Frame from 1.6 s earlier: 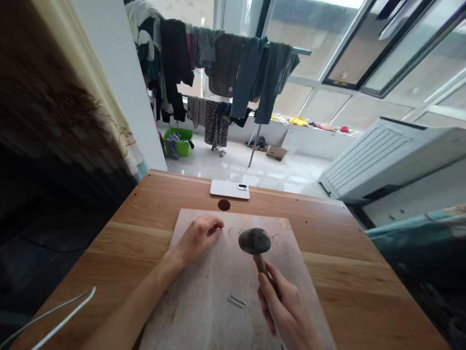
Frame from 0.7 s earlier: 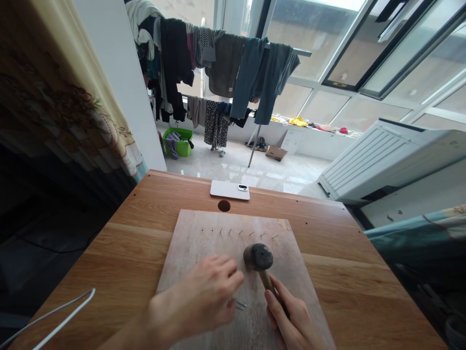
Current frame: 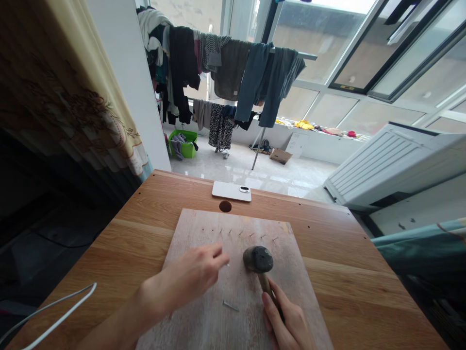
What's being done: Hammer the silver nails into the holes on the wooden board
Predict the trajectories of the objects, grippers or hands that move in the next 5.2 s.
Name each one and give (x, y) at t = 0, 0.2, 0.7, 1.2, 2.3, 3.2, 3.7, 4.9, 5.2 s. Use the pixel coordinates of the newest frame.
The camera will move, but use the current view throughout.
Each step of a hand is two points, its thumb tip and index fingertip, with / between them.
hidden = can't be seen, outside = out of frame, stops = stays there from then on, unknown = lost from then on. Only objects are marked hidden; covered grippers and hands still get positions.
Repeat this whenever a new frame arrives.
black rubber mallet with white grip: (266, 285) (266, 284) (266, 285) (266, 284) (241, 257) (242, 255) (263, 280) stops
left hand: (212, 267)/(221, 273) (197, 237)/(205, 243) (204, 234)/(210, 243) (202, 231)/(217, 235) (212, 229)/(218, 222) (213, 231)/(217, 221) (228, 295)/(227, 296) (196, 274)/(203, 283) (194, 241)/(201, 245)
right hand: (265, 291)/(256, 279) (265, 289)/(255, 281) (265, 288)/(255, 281) (265, 289)/(257, 278) (235, 257)/(230, 256) (235, 257)/(230, 253) (260, 285)/(251, 278) stops

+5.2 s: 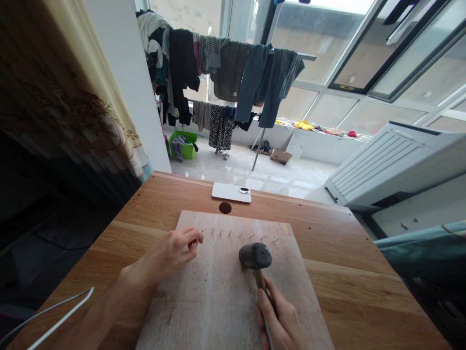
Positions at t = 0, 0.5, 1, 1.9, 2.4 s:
black rubber mallet with white grip: (261, 283) (261, 282) (261, 283) (259, 280) (223, 248)
left hand: (193, 243)/(200, 247) (196, 233)/(203, 237) (199, 228)/(204, 231) (200, 229)/(204, 230) (200, 230)/(205, 223)
right hand: (257, 286)/(250, 281) (257, 285)/(250, 280) (257, 283)/(249, 279) (255, 282)/(247, 276) (216, 249)/(212, 252)

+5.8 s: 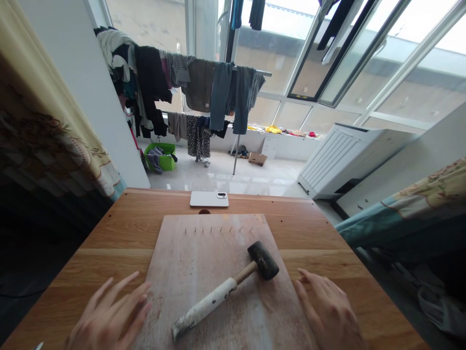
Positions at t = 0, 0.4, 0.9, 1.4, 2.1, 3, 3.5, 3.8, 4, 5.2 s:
silver nail: (195, 230) (195, 230) (195, 230) (195, 230) (195, 230) (195, 230) (195, 230) (195, 230) (194, 229) (196, 247)
left hand: (148, 307)/(155, 290) (199, 205)/(199, 206) (191, 226)/(194, 222) (184, 224)/(192, 229) (184, 223)/(192, 227) (202, 249)/(203, 247) (193, 230)/(195, 234) (194, 226)/(193, 233) (196, 225)/(193, 231) (202, 229)/(201, 230)
right hand: (299, 285)/(297, 271) (257, 207)/(253, 195) (249, 215)/(246, 206) (249, 224)/(244, 210) (244, 222)/(242, 212) (242, 218)/(243, 209) (244, 218)/(242, 209) (246, 214)/(244, 207) (244, 216)/(243, 207) (245, 224)/(247, 207)

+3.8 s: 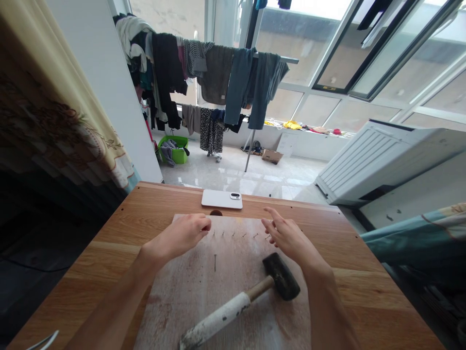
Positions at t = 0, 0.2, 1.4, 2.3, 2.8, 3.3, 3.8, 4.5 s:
silver nail: (206, 234) (206, 234) (206, 256) stops
silver nail: (214, 235) (214, 235) (214, 235) (214, 234) (215, 235) (215, 251) (210, 268) (210, 269)
left hand: (205, 229)/(204, 237) (207, 228)/(204, 234) (214, 233)/(213, 234) (211, 228)/(212, 236) (216, 232)/(214, 239) (213, 252)/(210, 260) (207, 260)/(207, 267) (222, 232)/(223, 236)
right hand: (263, 220)/(260, 211) (260, 222)/(259, 212) (260, 231)/(262, 211) (268, 237)/(260, 215) (269, 236)/(259, 216) stops

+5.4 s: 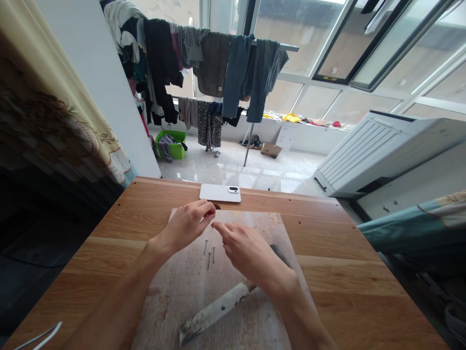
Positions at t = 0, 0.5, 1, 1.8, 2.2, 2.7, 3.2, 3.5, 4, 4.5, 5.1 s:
silver nail: (213, 218) (212, 228) (211, 248) (206, 261) stops
silver nail: (231, 228) (231, 228) (231, 228) (231, 228) (231, 228) (231, 228) (232, 226) (231, 227) (227, 227) (207, 235) (202, 242)
silver nail: (242, 228) (242, 228) (242, 228) (242, 228) (242, 228) (242, 228) (243, 227) (242, 228) (236, 229) (220, 245) (210, 253)
silver nail: hidden hidden (253, 229) (247, 231) (217, 258) (215, 265) stops
silver nail: (224, 248) (224, 260) stops
left hand: (213, 213)/(213, 217) (210, 227)/(210, 235) (206, 251)/(206, 258) (217, 239)/(217, 233) (213, 235)/(211, 236) (218, 231)/(220, 228) (233, 225)/(233, 229) (231, 226)/(233, 229) (226, 223)/(226, 228) (202, 237)/(200, 242) (197, 242)/(201, 251)
right hand: (232, 242)/(213, 233) (238, 241)/(227, 218) (255, 227)/(249, 209) (250, 230)/(238, 211) (222, 256)/(205, 237) (246, 225)/(241, 215) (245, 224)/(249, 232) (246, 223)/(248, 232) (238, 226)/(241, 236) (225, 245)/(224, 254) (226, 243)/(219, 227)

